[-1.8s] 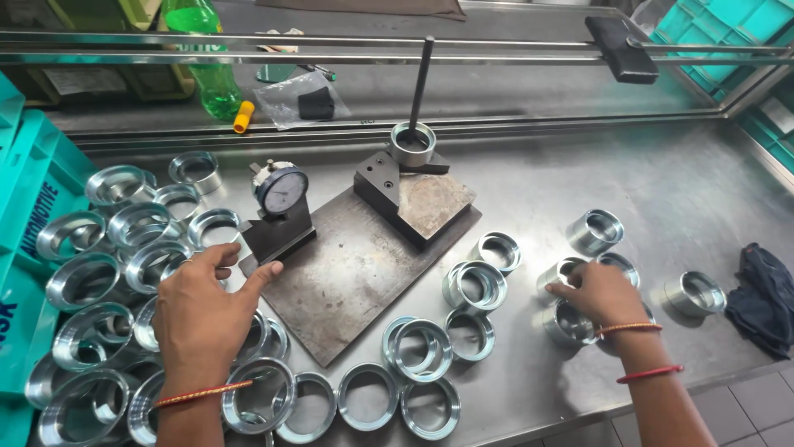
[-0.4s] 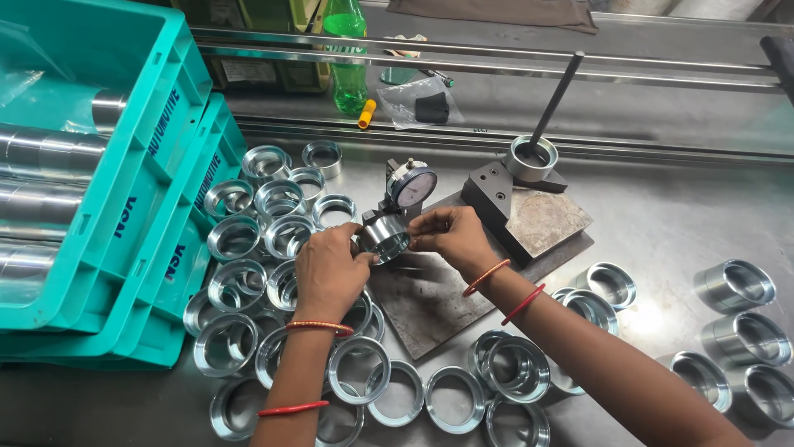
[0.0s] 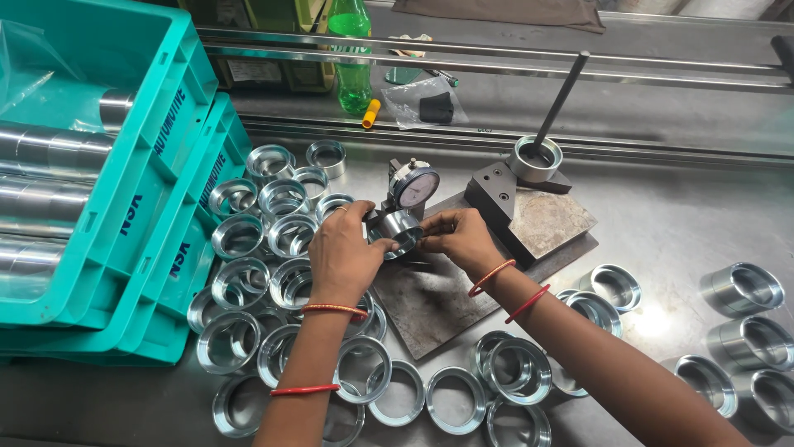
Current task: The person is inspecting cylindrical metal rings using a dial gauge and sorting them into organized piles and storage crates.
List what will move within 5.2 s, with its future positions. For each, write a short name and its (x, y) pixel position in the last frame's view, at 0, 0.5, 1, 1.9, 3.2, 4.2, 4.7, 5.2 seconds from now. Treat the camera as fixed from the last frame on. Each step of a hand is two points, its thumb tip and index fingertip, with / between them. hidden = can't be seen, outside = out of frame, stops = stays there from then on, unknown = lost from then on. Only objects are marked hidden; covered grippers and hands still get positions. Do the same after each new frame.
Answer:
steel ring: (397, 231) (403, 229) (404, 228) (421, 235) (590, 421) stops
steel ring: (702, 386) (702, 386) (702, 386) (702, 386) (690, 358) (385, 247) (382, 231) (395, 225)
left hand: (395, 246)/(369, 208) (404, 237)/(373, 211) (412, 234)/(373, 211) (418, 229)/(367, 207) (392, 261)/(364, 236) (376, 272)/(366, 245) (378, 255)/(351, 212) (398, 245)/(367, 208)
right hand: (422, 245)/(418, 232) (426, 249)/(420, 232) (425, 250)/(420, 233) (445, 226)/(445, 216) (686, 381)/(700, 372) (407, 247)/(404, 223) (407, 234)/(403, 226) (414, 236)/(410, 227)

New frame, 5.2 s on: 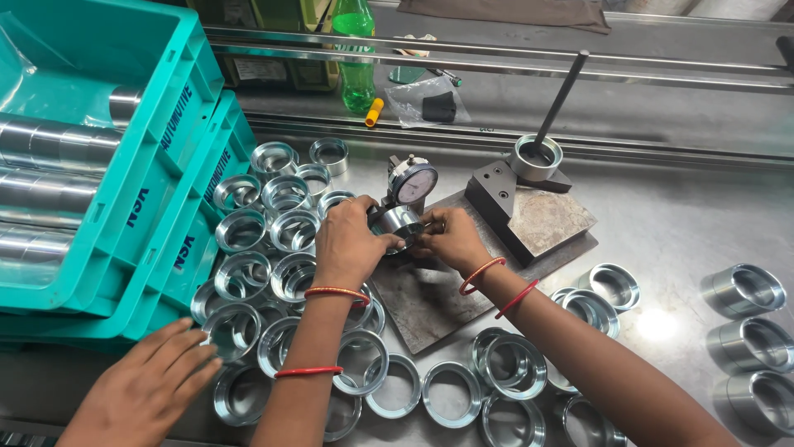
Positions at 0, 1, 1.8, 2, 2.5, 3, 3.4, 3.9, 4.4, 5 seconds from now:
steel ring: (399, 226) (405, 224) (416, 220) (452, 230) (680, 371) (631, 366) stops
steel ring: (751, 346) (751, 346) (751, 346) (751, 346) (751, 346) (771, 340) (642, 250) (392, 240) (388, 231) (396, 224)
left hand: (402, 246)/(371, 209) (415, 232)/(371, 212) (427, 231)/(374, 211) (436, 241)/(372, 201) (448, 257)/(410, 228) (435, 255)/(404, 232) (409, 262)/(390, 233) (380, 261)/(375, 237) (384, 255)/(365, 234) (385, 245)/(367, 209)
right hand: (418, 238)/(414, 228) (425, 236)/(420, 223) (421, 224)/(431, 207) (468, 225)/(468, 212) (692, 365)/(698, 360) (745, 345)/(767, 340) (635, 288)/(639, 272) (418, 246)/(413, 221) (415, 234)/(407, 229) (415, 235)/(410, 233)

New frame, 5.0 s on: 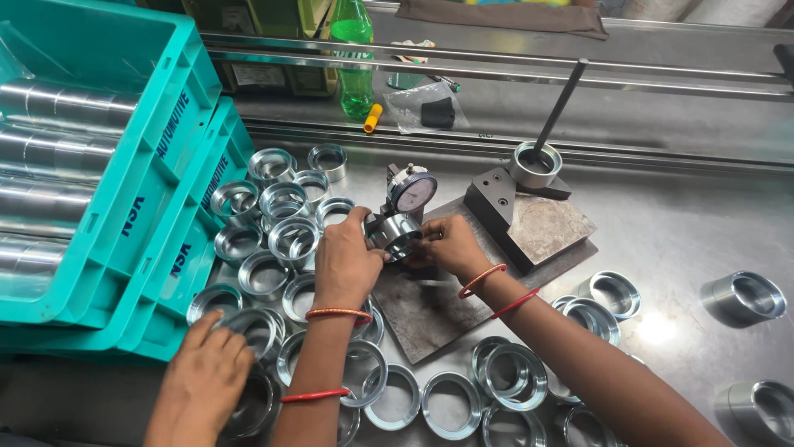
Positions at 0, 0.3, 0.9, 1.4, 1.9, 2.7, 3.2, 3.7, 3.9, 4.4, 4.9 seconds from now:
steel ring: (397, 233) (403, 232) (408, 233) (412, 229) (683, 289) (647, 339) stops
steel ring: (742, 298) (742, 298) (742, 298) (742, 298) (741, 301) (740, 305) (513, 253) (383, 237) (383, 237) (398, 229) (404, 228)
left hand: (386, 254)/(368, 218) (395, 249)/(370, 218) (400, 247)/(370, 222) (412, 247)/(370, 221) (433, 288)/(401, 257) (434, 296)/(410, 271) (412, 291)/(404, 247) (374, 261)/(364, 234) (375, 257)/(360, 226) (400, 245)/(367, 210) (412, 238)/(370, 218)
right hand: (415, 244)/(410, 242) (416, 244)/(413, 241) (424, 244)/(421, 237) (434, 233)/(428, 218) (702, 290)/(701, 285) (723, 313)/(737, 300) (532, 277)/(522, 255) (407, 241)/(401, 224) (407, 239)/(404, 230) (418, 241)/(412, 233) (419, 245)/(413, 240)

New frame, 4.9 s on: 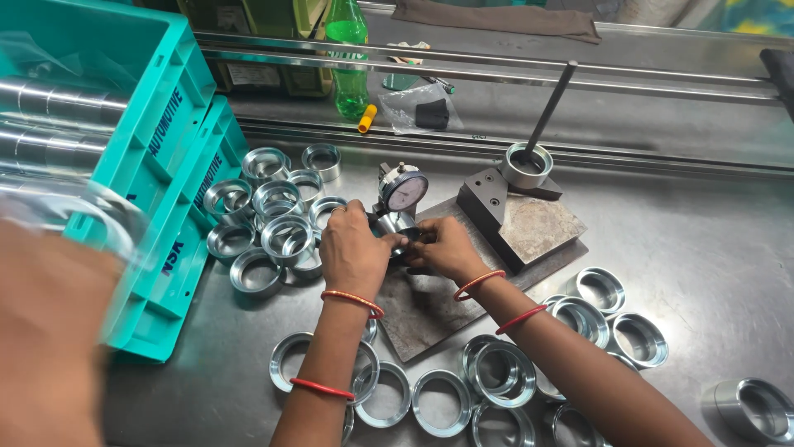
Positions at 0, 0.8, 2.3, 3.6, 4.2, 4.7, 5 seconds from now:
steel ring: (396, 228) (399, 228) (300, 312) (256, 299) stops
steel ring: (350, 372) (350, 372) (205, 347) (191, 353) (191, 353) hidden hidden
steel ring: (381, 394) (381, 394) (381, 394) (293, 396) (305, 389) stops
steel ring: (442, 402) (442, 402) (442, 402) (442, 402) (407, 400) (361, 378) (355, 356)
steel ring: (502, 427) (502, 427) (502, 427) (502, 427) outside (390, 446) (362, 419)
steel ring: (505, 374) (505, 374) hidden (490, 377) (593, 398) (480, 423) (475, 423)
steel ring: (488, 361) (488, 361) (488, 361) (488, 361) (488, 361) (426, 391) (413, 393)
left hand: (403, 239)/(361, 219) (413, 235)/(364, 218) (232, 358)/(227, 353) (341, 398)/(348, 368) (453, 428)/(455, 401) (367, 426)/(407, 398) (382, 417)/(390, 393)
right hand: (411, 245)/(405, 240) (418, 243)/(414, 232) (303, 338)/(306, 313) (517, 445)/(504, 404) (596, 442)/(603, 419) outside (571, 428)/(569, 414)

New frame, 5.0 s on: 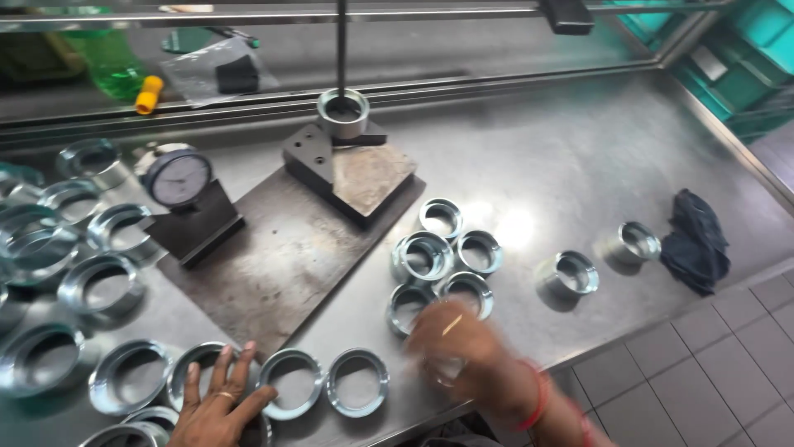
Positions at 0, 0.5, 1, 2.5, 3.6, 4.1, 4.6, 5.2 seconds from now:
steel ring: (568, 276) (559, 276) (498, 237) (199, 229) (202, 226) (265, 243) (273, 418) (222, 418)
steel ring: (205, 376) (201, 381) (201, 381) (201, 381) (201, 381) (184, 387) (107, 383) (52, 388)
steel ring: (242, 435) outside outside outside outside outside outside outside
steel ring: (292, 382) (284, 369) (278, 400) (274, 393) (274, 393) (271, 393) (176, 414) (123, 395)
left hand: (268, 420)/(269, 393) (317, 386)/(326, 375) (317, 346)/(306, 308) (188, 248)/(120, 227) (202, 237)/(125, 232) (293, 381)/(223, 332) (146, 403)/(126, 365) (222, 365)/(199, 342)
right hand: (430, 354)/(424, 343) (553, 296)/(568, 281) (503, 271)/(498, 249) (231, 236)/(227, 235) (234, 229)/(230, 223) (283, 234)/(277, 229) (277, 392)/(283, 381) (427, 243)/(427, 224)

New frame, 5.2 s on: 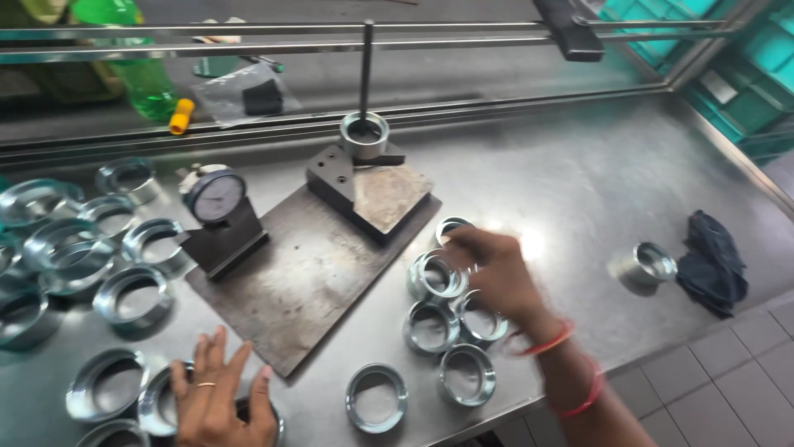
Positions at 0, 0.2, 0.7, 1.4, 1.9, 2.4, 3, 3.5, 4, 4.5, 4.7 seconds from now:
steel ring: (256, 425) (256, 420) (258, 432) (258, 432) (258, 432) (258, 432) (258, 432) (258, 432) (253, 436) (193, 419) (173, 418)
steel ring: (646, 266) (645, 251) (612, 263) (235, 317) (202, 266) (217, 251) (233, 242) (234, 242) (308, 351) outside outside
steel ring: (108, 385) (108, 385) (108, 385) (108, 385) (108, 385) (108, 385) (108, 385) (108, 385) (90, 398) (52, 386) (45, 382)
steel ring: (112, 437) (112, 437) (112, 437) (112, 437) (112, 437) (112, 437) (112, 437) (112, 437) outside outside outside
steel ring: (170, 397) (170, 401) (178, 401) (178, 401) (178, 401) (178, 401) (178, 401) (178, 401) (169, 406) (131, 387) (130, 373)
left hand: (258, 373)/(238, 349) (282, 373)/(267, 350) (278, 348)/(267, 329) (256, 340)/(238, 323) (208, 290)/(187, 276) (228, 270)/(173, 248) (241, 258)/(180, 250) (245, 255)/(177, 252) (233, 441)/(158, 362) (178, 405)/(98, 366) (156, 406)/(103, 364)
right hand: (452, 259)/(452, 241) (604, 245)/(623, 229) (613, 261)/(611, 259) (280, 305)/(252, 283) (247, 255)/(241, 249) (248, 251)/(250, 252) (261, 245)/(260, 242) (265, 238)/(263, 224) (313, 329)/(308, 319) (281, 423)/(287, 415) (253, 428)/(257, 407)

